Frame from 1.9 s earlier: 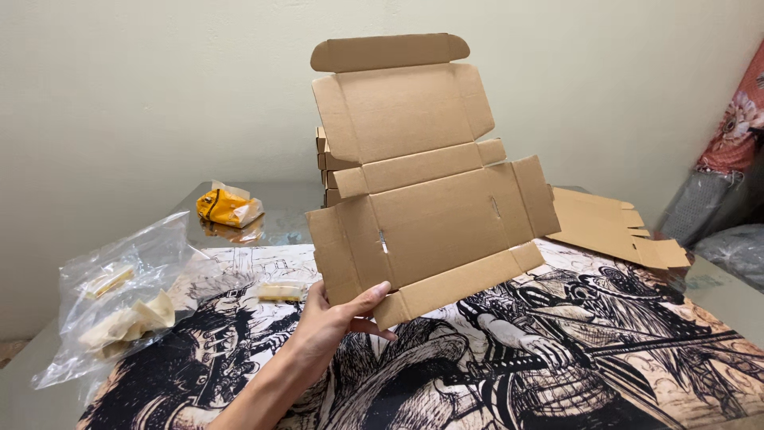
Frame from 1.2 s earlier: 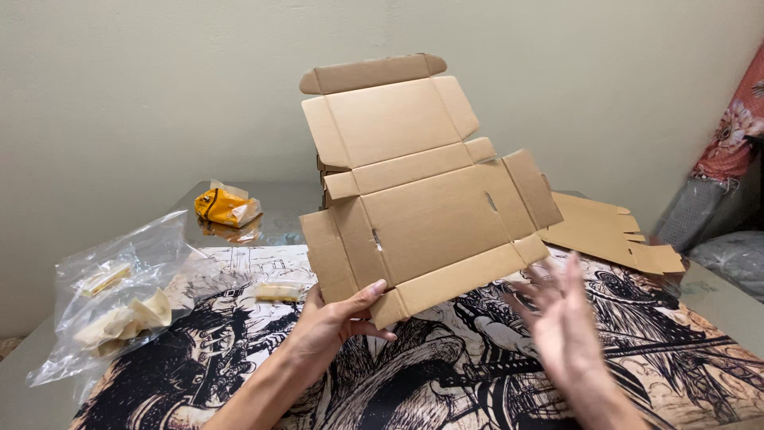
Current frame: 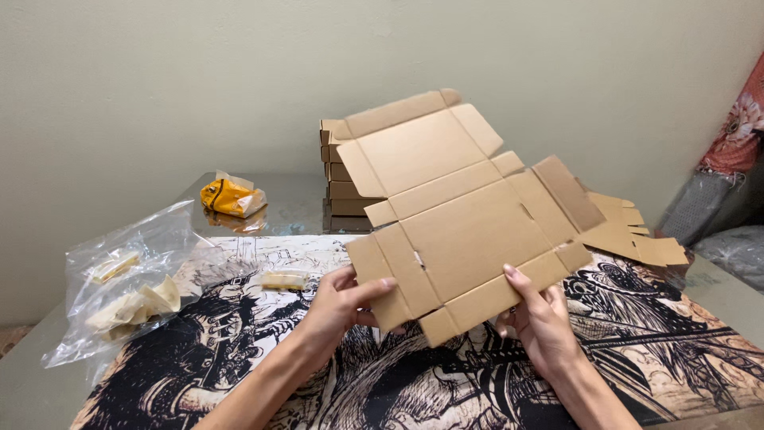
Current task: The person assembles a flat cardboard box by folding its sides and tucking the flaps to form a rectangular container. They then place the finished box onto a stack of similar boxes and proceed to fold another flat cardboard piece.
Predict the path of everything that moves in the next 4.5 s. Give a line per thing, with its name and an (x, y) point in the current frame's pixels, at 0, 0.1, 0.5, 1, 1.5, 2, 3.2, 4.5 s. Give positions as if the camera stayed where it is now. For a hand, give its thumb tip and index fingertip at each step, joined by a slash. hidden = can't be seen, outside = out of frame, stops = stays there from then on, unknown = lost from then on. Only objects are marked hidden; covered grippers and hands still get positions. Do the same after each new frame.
flat brown cardboard box blank: (446, 197) (445, 195) (433, 192) (391, 219) (374, 214) (365, 218) (357, 214) (436, 192)
left hand: (391, 283)/(392, 271) (398, 288)/(400, 279) (370, 262)/(379, 257) (400, 287)/(401, 294) (395, 279)/(393, 279) (394, 282)/(399, 286) (407, 286)/(402, 268) (379, 263)/(356, 278)
right hand: (507, 271)/(513, 273) (507, 270)/(512, 273) (476, 291)/(474, 292) (486, 278)/(479, 267) (471, 286)/(464, 291) (477, 282)/(465, 287) (449, 315)/(450, 294) (520, 266)/(521, 262)

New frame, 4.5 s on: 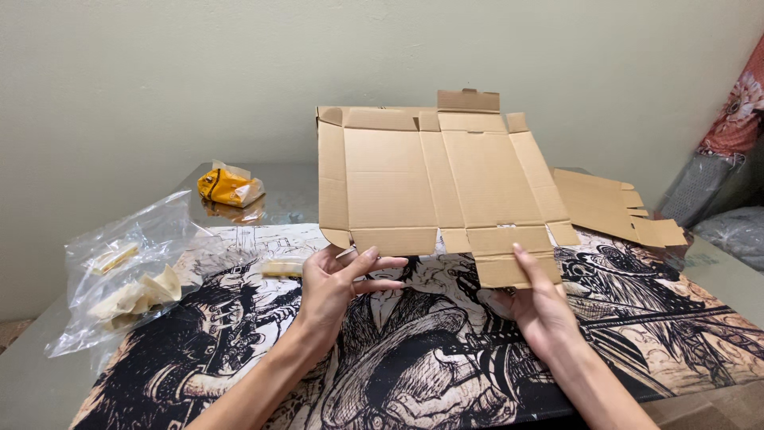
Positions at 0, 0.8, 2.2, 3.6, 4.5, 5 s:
flat brown cardboard box blank: (434, 177) (450, 174) (489, 198) (500, 196) (474, 201) (450, 189)
left hand: (378, 248)/(355, 264) (389, 258)/(391, 263) (415, 289)/(416, 278) (411, 273)/(410, 300) (402, 268)/(392, 294) (420, 287)/(401, 307)
right hand: (519, 250)/(520, 246) (514, 252)/(524, 241) (502, 248)/(485, 276) (476, 264)/(478, 272) (465, 271)/(472, 275) (452, 283)/(448, 283)

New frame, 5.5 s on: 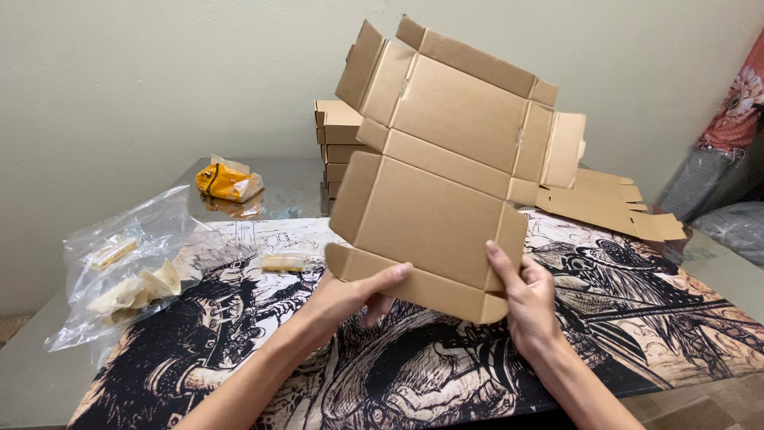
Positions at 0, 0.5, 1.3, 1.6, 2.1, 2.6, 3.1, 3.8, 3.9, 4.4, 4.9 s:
flat brown cardboard box blank: (449, 166) (450, 161) (435, 139) (430, 154) (429, 150) (433, 148) (430, 163) (414, 182) (403, 192) (412, 178) (385, 189)
left hand: (407, 265)/(389, 291) (375, 242)/(338, 242) (380, 244)/(380, 256) (408, 283)/(409, 278) (406, 285)/(405, 283) (394, 263)/(396, 266) (395, 265)/(400, 264) (392, 259)/(396, 262) (411, 283)/(409, 288) (416, 277)/(413, 275) (419, 283)/(391, 327)
right hand: (493, 252)/(486, 247) (480, 256)/(473, 250) (489, 252)/(483, 262) (521, 238)/(518, 253) (507, 240)/(504, 249) (494, 250)/(498, 249) (491, 252)/(495, 250) (478, 267)/(481, 263) (486, 261)/(486, 251) (457, 290)/(452, 280) (470, 266)/(467, 261)

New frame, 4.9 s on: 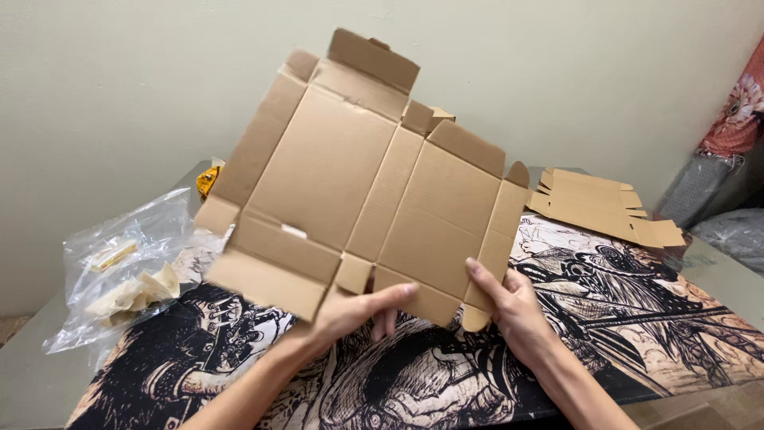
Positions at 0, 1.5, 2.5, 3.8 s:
flat brown cardboard box blank: (384, 193) (446, 179) (463, 201) (462, 205)
left hand: (418, 287)/(390, 332) (327, 223)/(375, 237) (387, 262)/(385, 255) (405, 277)/(400, 257)
right hand: (469, 271)/(466, 266) (519, 249)/(525, 255) (531, 245)/(549, 273) (475, 268)/(472, 266)

